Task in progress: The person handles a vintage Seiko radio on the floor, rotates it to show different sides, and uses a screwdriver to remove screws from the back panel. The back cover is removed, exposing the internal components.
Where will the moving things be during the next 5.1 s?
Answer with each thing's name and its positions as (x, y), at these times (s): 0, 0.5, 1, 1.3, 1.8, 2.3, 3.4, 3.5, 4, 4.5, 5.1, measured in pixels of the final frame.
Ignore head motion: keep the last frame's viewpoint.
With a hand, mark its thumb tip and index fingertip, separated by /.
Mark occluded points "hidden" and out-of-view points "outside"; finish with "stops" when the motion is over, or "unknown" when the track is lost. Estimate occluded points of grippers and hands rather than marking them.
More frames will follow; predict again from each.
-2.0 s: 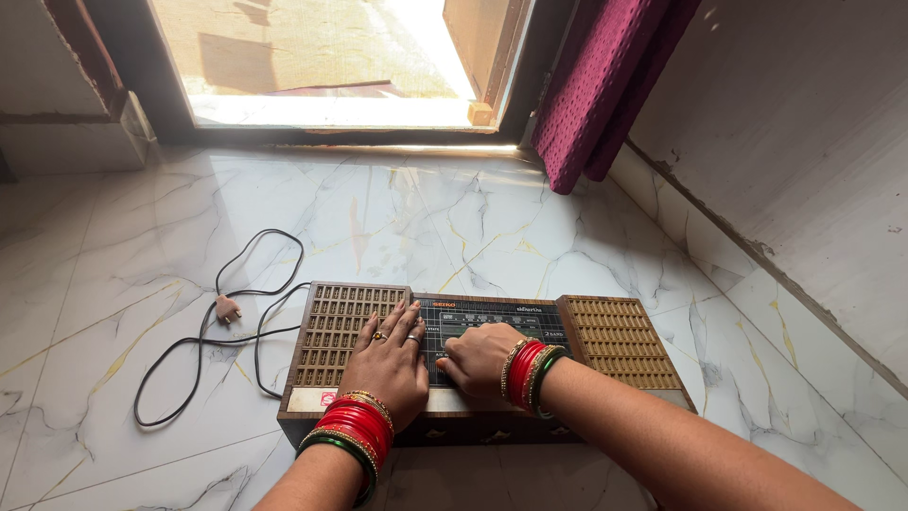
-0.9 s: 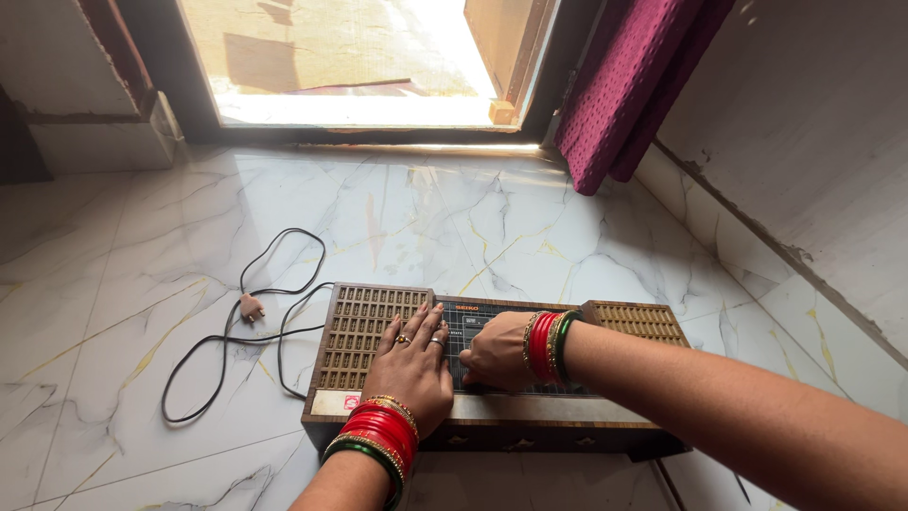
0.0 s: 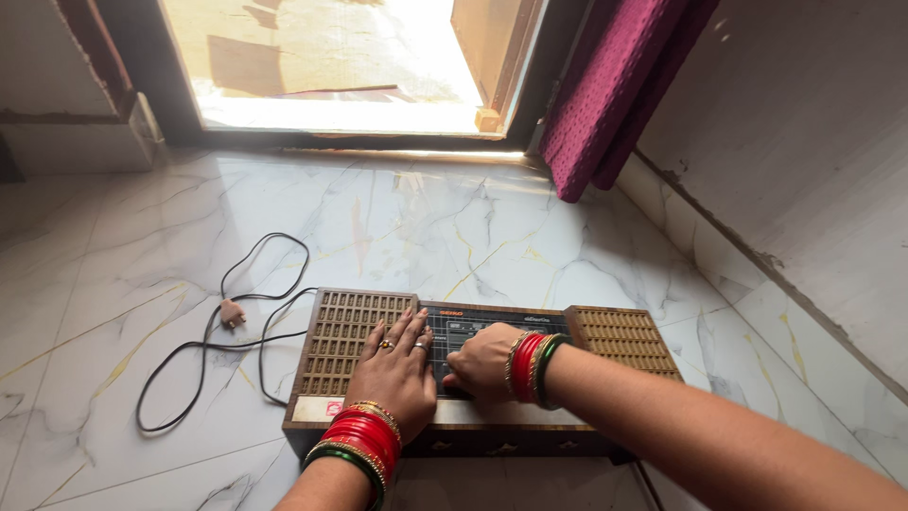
left hand: (428, 366)/(424, 328) (426, 366)/(421, 324) (478, 380)/(460, 329) (530, 430)/(492, 343) (527, 433)/(489, 346) stops
right hand: (444, 383)/(476, 373) (453, 374)/(480, 357) (536, 378)/(566, 374) (547, 388)/(559, 376) (532, 388)/(565, 370) (553, 386)/(551, 377) (509, 386)/(526, 373) (512, 386)/(523, 372) (509, 377)/(532, 370) (505, 374)/(530, 379) (504, 373)/(527, 384)

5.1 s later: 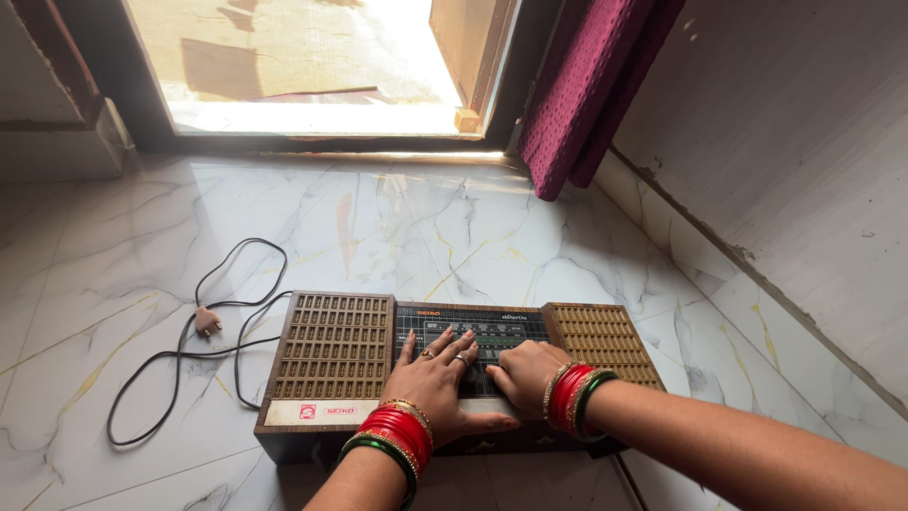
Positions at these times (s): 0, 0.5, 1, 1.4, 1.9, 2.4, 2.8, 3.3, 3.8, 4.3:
vintage wooden Seiko radio: (460, 373) (460, 373) (460, 373) (469, 360) (473, 360) (477, 378) (484, 432) (471, 462) (473, 450) (480, 443)
left hand: (512, 429)/(470, 344) (511, 428)/(472, 342) (508, 424)/(472, 343) (404, 320)/(345, 282) (407, 329)/(354, 294) (399, 343)/(348, 300) (399, 379)/(346, 338) (294, 345)/(292, 354) (322, 343)/(266, 357) (313, 347)/(270, 375)
right hand: (489, 369)/(512, 379) (492, 375)/(515, 369) (506, 341)/(523, 330) (547, 321)/(571, 289) (535, 302)/(549, 309) (558, 308)/(566, 311) (582, 359)/(593, 342) (567, 383)/(585, 374) (608, 348)/(636, 336) (675, 359)/(665, 379)

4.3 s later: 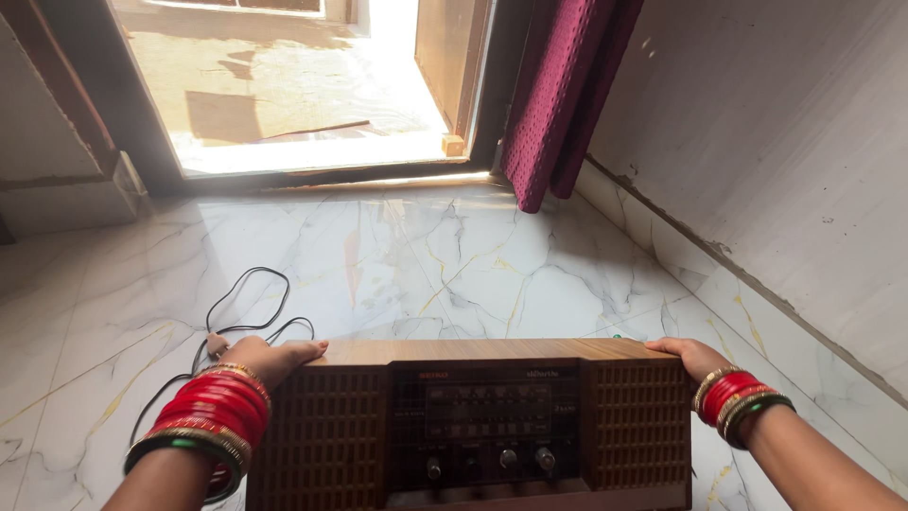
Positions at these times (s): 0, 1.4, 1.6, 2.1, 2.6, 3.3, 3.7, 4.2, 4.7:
vintage wooden Seiko radio: (475, 423) (448, 338) (447, 338) (452, 340) (452, 339) (453, 339) (458, 353) (462, 384) (458, 383)
left hand: (322, 347)/(285, 376) (317, 305)/(267, 288) (319, 304)/(271, 286) (324, 302)/(275, 283) (324, 304)/(274, 284) (353, 306)/(275, 277) (317, 321)/(243, 316) (305, 319)/(217, 338) (296, 324)/(285, 347)
right hand: (653, 340)/(648, 361) (535, 271)/(547, 249) (523, 273)/(533, 268) (529, 262)/(541, 243) (530, 260)/(549, 296) (544, 259)/(564, 304) (579, 282)/(589, 326) (595, 318)/(597, 340) (581, 316)/(585, 334)

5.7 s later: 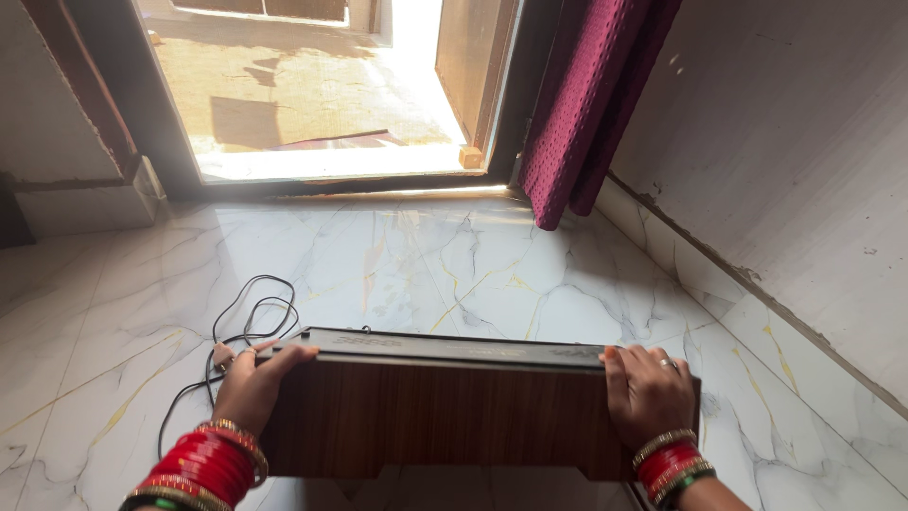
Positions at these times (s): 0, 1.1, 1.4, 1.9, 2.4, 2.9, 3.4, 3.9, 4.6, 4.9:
vintage wooden Seiko radio: (475, 402) (479, 372) (476, 367) (478, 368) (480, 381) stops
green-handled screwdriver with orange shaft: hidden hidden hidden hidden hidden hidden (698, 428) (738, 429) (704, 441) (710, 448)
long yellow-handled screwdriver: outside outside outside outside outside (697, 454) (723, 429) (701, 448) (678, 452) (678, 452)
left hand: (304, 349)/(281, 352) (300, 381)/(309, 359) (306, 378)/(311, 356) (308, 363)/(308, 358) (302, 367)/(289, 349) (411, 384)/(393, 331) (412, 401)/(396, 344) (404, 400)/(381, 350) (409, 382)/(389, 334) (393, 377)/(351, 335)
right hand: (614, 353)/(609, 367) (581, 430)/(596, 394) (586, 416)/(598, 385) (625, 351)/(636, 376) (679, 379)/(660, 401) (660, 453)/(662, 438) (715, 462)/(721, 458) (675, 463)/(692, 470) (726, 459)/(723, 445) (728, 462)/(732, 446)

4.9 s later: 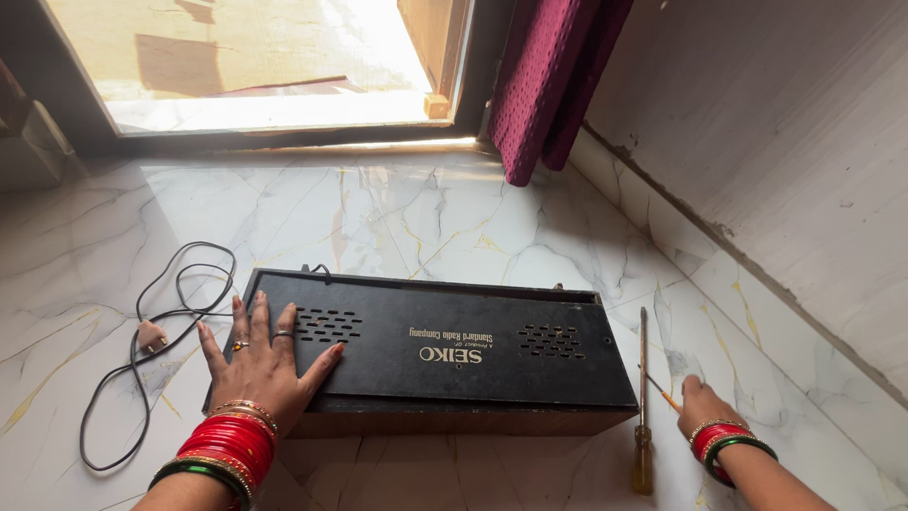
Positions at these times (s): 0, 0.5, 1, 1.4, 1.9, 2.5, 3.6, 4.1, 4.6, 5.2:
green-handled screwdriver with orange shaft: (672, 403) (668, 399) (711, 427) (632, 297) (442, 295) (452, 298) (442, 356) stops
left hand: (335, 351)/(286, 305) (335, 356)/(290, 306) (336, 358)/(293, 307) (336, 358)/(293, 306) (336, 353)/(274, 298) (298, 358)/(245, 328) (281, 365)/(243, 336) (287, 365)/(240, 344) (290, 361)/(242, 350) (285, 372)/(249, 353)
right hand: (690, 416)/(695, 400) (676, 430)/(682, 409) (683, 406)/(691, 392) (636, 303)/(639, 300) (463, 305)/(464, 300) (465, 304)/(463, 283) (251, 352)/(285, 335) (275, 360)/(260, 334) (249, 338)/(276, 321) (258, 360)/(266, 334)

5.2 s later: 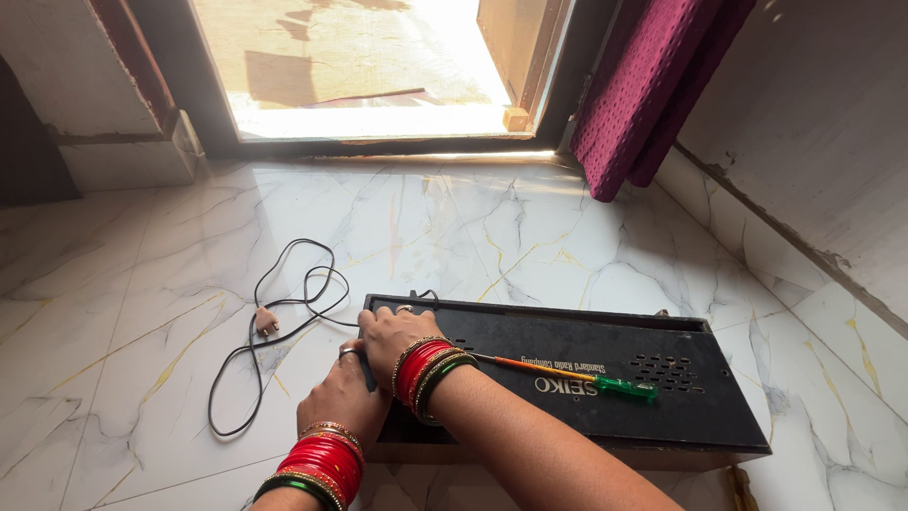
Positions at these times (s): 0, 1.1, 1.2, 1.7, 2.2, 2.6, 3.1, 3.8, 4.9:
right hand: (370, 358)/(375, 334) (378, 368)/(376, 330) (380, 368)/(375, 331) (364, 348)/(380, 337) (355, 344)/(367, 331) (348, 343)/(363, 329) stops

